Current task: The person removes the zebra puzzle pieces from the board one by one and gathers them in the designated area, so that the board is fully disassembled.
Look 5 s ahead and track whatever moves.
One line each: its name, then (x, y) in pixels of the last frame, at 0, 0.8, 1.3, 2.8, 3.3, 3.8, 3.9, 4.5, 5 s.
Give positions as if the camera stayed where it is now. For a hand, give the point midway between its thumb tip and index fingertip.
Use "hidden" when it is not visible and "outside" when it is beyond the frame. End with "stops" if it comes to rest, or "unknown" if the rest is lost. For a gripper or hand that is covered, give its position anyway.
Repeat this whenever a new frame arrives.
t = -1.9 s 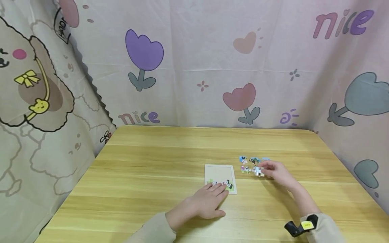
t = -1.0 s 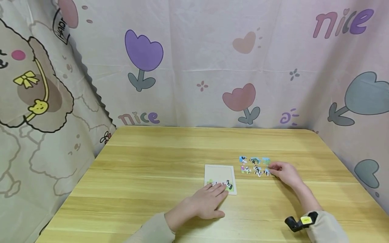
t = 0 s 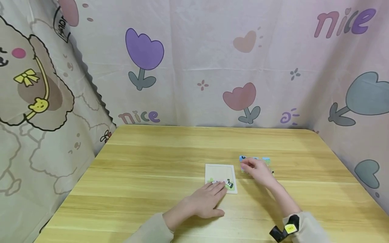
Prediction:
green corner puzzle piece with hoof: (211, 181) (212, 183) (212, 183) (213, 182) (233, 176) (249, 183) stops
left hand: (223, 203) (207, 202) (207, 203) stops
right hand: (239, 165) (211, 184) (208, 186) (210, 181) (229, 176) (244, 181) (243, 181) (245, 180) (238, 173)

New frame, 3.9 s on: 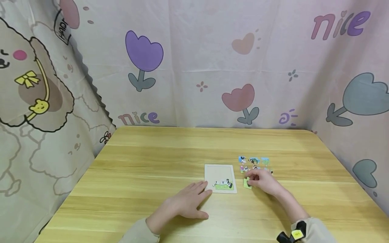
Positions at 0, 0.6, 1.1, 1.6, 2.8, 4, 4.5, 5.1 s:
green and white zebra belly puzzle piece: (221, 186) (221, 186) (221, 186) (221, 186) (221, 184) (262, 184) (259, 182) (260, 181)
right hand: (243, 181) (244, 180) (237, 174) (219, 186) (222, 183) (260, 182) (258, 181) (246, 175)

